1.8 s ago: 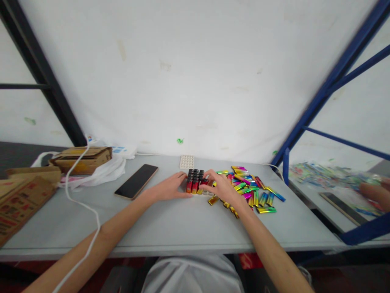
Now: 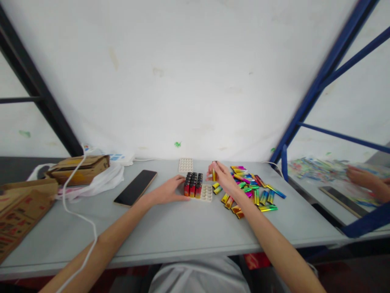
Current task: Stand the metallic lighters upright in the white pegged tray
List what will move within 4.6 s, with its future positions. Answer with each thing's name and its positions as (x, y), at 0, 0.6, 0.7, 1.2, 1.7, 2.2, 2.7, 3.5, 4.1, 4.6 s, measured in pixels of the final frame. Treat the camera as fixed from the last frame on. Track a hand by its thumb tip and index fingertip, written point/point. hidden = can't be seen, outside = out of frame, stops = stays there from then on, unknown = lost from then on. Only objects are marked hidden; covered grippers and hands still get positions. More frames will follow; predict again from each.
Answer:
gold metallic lighter: (214, 173) (213, 177) (212, 178) (210, 173) (205, 182) (205, 180) (205, 180) (205, 180) (205, 180) hidden
green-gold metallic lighter: hidden hidden hidden hidden hidden hidden (221, 169) (218, 171) (213, 170) (205, 182)
right hand: (213, 162)/(210, 170) (210, 171)/(213, 181) (210, 173)/(213, 182) (210, 168)/(208, 169) (206, 180)/(204, 177) (218, 185)/(215, 183) (216, 170)/(215, 167) (212, 167)/(217, 180) (211, 170)/(210, 175) (204, 180)/(203, 178)

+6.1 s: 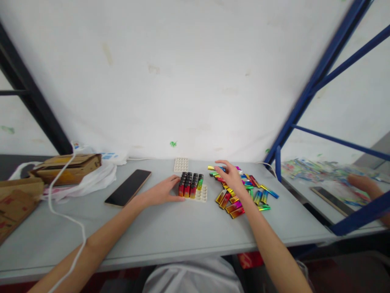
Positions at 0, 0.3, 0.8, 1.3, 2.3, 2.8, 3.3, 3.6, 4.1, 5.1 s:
blue-gold metallic lighter: (214, 168) (216, 175) (217, 174) (213, 169) (200, 186) stops
yellow-gold metallic lighter: hidden hidden (219, 200) (219, 200) (219, 200) (219, 200) (219, 200) (219, 200) (218, 197) (220, 169)
right hand: (214, 167)/(214, 166) (215, 164)/(212, 174) (209, 169)/(214, 179) (209, 170)/(205, 174) (200, 183)/(198, 176) (200, 183)/(200, 180) (205, 182)/(204, 180) (206, 179)/(203, 175) (222, 197)/(218, 196) (220, 162)/(215, 169)

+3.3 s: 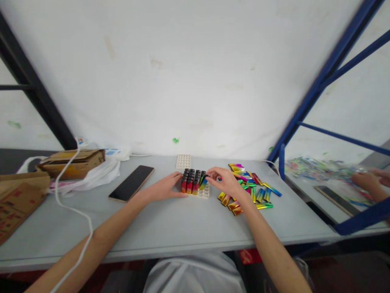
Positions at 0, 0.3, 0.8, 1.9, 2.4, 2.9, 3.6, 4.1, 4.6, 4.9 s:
yellow-gold metallic lighter: (222, 196) (222, 196) (220, 194) (223, 166) (220, 170) (216, 166) (202, 188) stops
red-gold metallic lighter: hidden hidden hidden hidden (229, 205) (229, 205) (229, 205) (229, 205) (229, 205) (221, 183)
right hand: (207, 178)/(207, 176) (209, 175)/(206, 171) (224, 194)/(220, 193) (223, 158)/(218, 166) (213, 166)/(219, 178) (213, 166)/(210, 173) (202, 185)/(202, 181) (201, 186)/(201, 176) (234, 199)/(225, 196) (223, 187)/(221, 185)

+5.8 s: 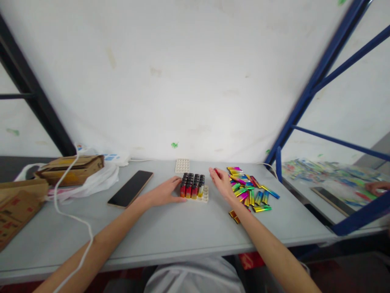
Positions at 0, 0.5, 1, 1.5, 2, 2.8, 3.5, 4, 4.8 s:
red-gold metallic lighter: (216, 172) (215, 173) (201, 192) stops
magenta-gold metallic lighter: (233, 216) (233, 216) (233, 216) (233, 216) (233, 216) (235, 211) (225, 168) (216, 172) (213, 176)
right hand: (209, 169)/(214, 179) (209, 171)/(211, 178) (201, 188)/(201, 186) (199, 193)/(199, 189) (199, 192)/(198, 179) (239, 213)/(230, 208) (225, 170)/(221, 167) (213, 163)/(212, 170) (211, 168)/(213, 181)

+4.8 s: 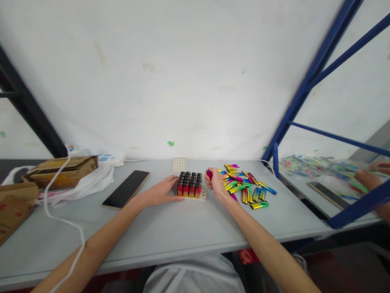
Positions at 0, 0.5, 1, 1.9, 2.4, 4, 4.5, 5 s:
magenta-gold metallic lighter: (210, 174) (206, 175) (205, 179) stops
pink-gold metallic lighter: hidden hidden hidden hidden (220, 173) (216, 168) (214, 170) (213, 172)
right hand: (208, 166)/(210, 179) (206, 167)/(203, 172) (204, 179)/(205, 179) (220, 178)/(217, 173) (220, 178)/(218, 172) (214, 162)/(211, 169) unknown

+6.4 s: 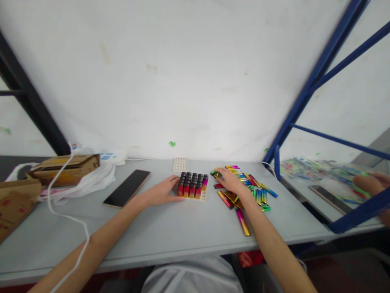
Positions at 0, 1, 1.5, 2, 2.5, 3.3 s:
blue-gold metallic lighter: hidden (219, 173) (219, 170) (218, 175) (213, 174) (205, 185)
right hand: (218, 178)/(214, 172) (214, 170)/(220, 177) (219, 163)/(217, 175) (216, 166)/(218, 179) (212, 173)/(211, 175) (204, 184)/(207, 180)

